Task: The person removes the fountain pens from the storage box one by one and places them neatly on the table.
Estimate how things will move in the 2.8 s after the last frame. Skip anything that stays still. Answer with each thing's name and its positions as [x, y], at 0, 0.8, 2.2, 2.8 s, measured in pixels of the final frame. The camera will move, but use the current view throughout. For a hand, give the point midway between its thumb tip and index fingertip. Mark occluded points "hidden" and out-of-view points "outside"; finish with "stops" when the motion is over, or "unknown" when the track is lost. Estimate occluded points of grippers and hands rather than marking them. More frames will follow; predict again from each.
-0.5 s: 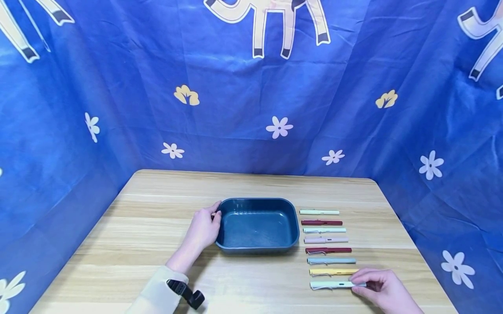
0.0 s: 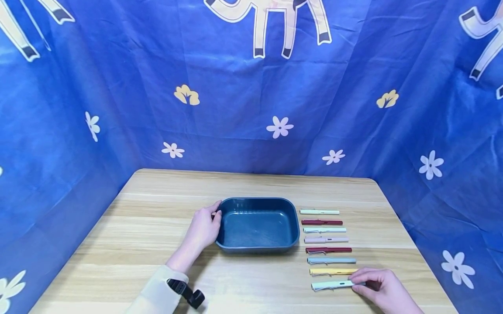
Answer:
left hand: [207, 205] [207, 205] [229, 210] unknown
right hand: [339, 287] [340, 288] [296, 219] [272, 225]

